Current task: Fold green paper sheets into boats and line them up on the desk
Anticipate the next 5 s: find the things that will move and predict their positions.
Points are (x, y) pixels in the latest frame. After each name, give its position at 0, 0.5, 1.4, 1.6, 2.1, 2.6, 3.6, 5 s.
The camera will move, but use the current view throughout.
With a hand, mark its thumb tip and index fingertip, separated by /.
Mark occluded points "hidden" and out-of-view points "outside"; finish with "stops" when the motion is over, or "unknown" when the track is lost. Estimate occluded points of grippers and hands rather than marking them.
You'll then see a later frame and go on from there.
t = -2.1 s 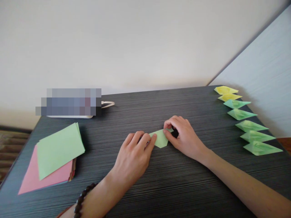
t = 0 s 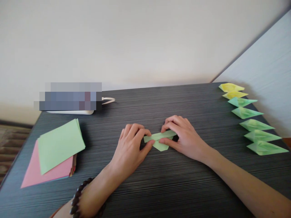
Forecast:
green folded paper boat: (160, 139) (160, 141) (158, 137) (159, 137) (159, 141) (160, 143) (157, 133) (148, 128)
left hand: (151, 140)/(151, 137) (153, 140)/(155, 131) (153, 138)/(153, 134) (153, 139)/(153, 137) (155, 140)/(156, 138) (148, 142)/(154, 139) (146, 139)/(152, 137) (142, 135)/(149, 132)
right hand: (160, 140)/(163, 134) (162, 136)/(162, 135) (163, 141)/(162, 135) (163, 140)/(162, 135) (162, 143)/(161, 140) (165, 141)/(164, 141) (169, 136)/(161, 135) (163, 134)/(157, 132)

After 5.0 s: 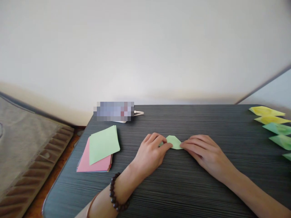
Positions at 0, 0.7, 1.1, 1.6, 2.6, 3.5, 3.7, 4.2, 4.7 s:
left hand: (168, 148)/(174, 146) (166, 147)/(173, 147) (169, 147)/(167, 147) (171, 149)/(169, 147) (168, 145)/(166, 146) (164, 143)/(162, 142) (163, 143)/(164, 143) (163, 144)/(172, 148) (159, 145)/(175, 150)
right hand: (188, 150)/(182, 147) (190, 151)/(183, 148) (191, 151)/(184, 148) (190, 151)/(184, 148) (189, 145)/(190, 146) (190, 145)/(189, 144) (190, 146)/(188, 145) (189, 151)/(176, 149) (194, 149)/(183, 150)

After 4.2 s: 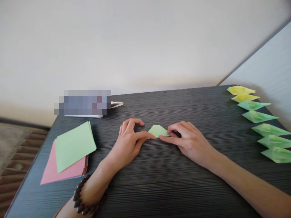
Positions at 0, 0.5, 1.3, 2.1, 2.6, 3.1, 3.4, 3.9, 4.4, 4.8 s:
green folded paper boat: (158, 131) (158, 131) (158, 131) (158, 131) (159, 131) (170, 131) (166, 130) (168, 133) (172, 134) (171, 134)
left hand: (145, 135)/(155, 138) (140, 137)/(157, 139) (143, 137)/(154, 139) (139, 133)/(149, 129) (161, 133)/(160, 125) (177, 134)/(175, 130) (174, 133)/(171, 129) (175, 134)/(179, 130) (174, 133)/(179, 132) (175, 135)/(177, 133)
right hand: (171, 138)/(159, 137) (176, 136)/(165, 138) (173, 138)/(166, 139) (175, 137)/(167, 138) (175, 132)/(170, 126) (183, 132)/(185, 127) (182, 132)/(185, 129) (183, 132)/(184, 129) (183, 131)/(179, 130) (182, 132)/(180, 132)

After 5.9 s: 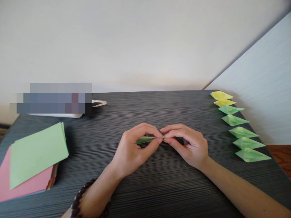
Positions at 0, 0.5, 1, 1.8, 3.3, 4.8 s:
green folded paper boat: (146, 139) (146, 142) (142, 157) (145, 143) (167, 140) (169, 140)
left hand: (159, 139)/(161, 139) (163, 142)/(161, 139) (162, 145)/(162, 150) (160, 143)/(160, 147) (158, 139)/(150, 138) (154, 135)/(151, 133)
right hand: (165, 140)/(164, 139) (165, 143)/(164, 142) (167, 148)/(162, 148) (166, 146)/(163, 144) (165, 145)/(164, 138) (169, 141)/(164, 139)

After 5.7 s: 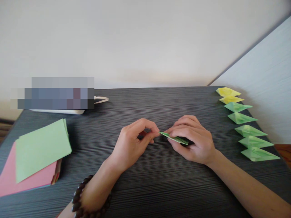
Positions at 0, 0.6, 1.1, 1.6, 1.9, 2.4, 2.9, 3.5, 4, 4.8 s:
green folded paper boat: (176, 139) (176, 134) (177, 133) (176, 135) (175, 135) (177, 135) (166, 123) (162, 115) (162, 121) (160, 125)
left hand: (157, 133)/(157, 134) (157, 133)/(161, 135) (160, 136)/(156, 134) (156, 126)/(158, 132) (158, 129)/(162, 138) (161, 140)/(163, 144) (148, 124)/(150, 130) (148, 122)/(148, 126) (150, 127)/(149, 133) (151, 131)/(142, 143)
right hand: (171, 139)/(170, 139) (171, 139)/(171, 129) (170, 138)/(169, 126) (171, 138)/(169, 128) (169, 137)/(168, 130) (167, 138)/(168, 129) (171, 132)/(173, 112) (181, 118)/(173, 124) (179, 123)/(177, 130) (176, 129)/(176, 139)

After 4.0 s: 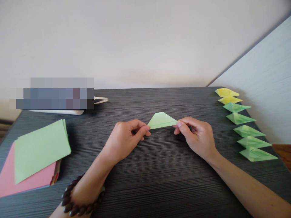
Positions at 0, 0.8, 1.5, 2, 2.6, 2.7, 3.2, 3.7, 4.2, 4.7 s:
green folded paper boat: (162, 121) (160, 126) (164, 138) (166, 131) (168, 133) (169, 133) (169, 134) (161, 138) (157, 139) (157, 139)
left hand: (150, 127)/(149, 134) (150, 131)/(142, 143) (165, 147)/(162, 131) (161, 141)/(167, 133) (166, 146)/(168, 126) (167, 147)/(168, 124) (164, 144)/(167, 127) (157, 140)/(164, 127) (152, 138)/(157, 129) (153, 137)/(158, 130)
right hand: (178, 123)/(176, 131) (175, 129)/(176, 139) (172, 142)/(176, 144) (167, 139)/(175, 141) (167, 137)/(171, 139) (168, 136)/(172, 139) (170, 138)/(172, 139) (167, 144)/(170, 149) (164, 140)/(168, 145) (167, 141)/(171, 148)

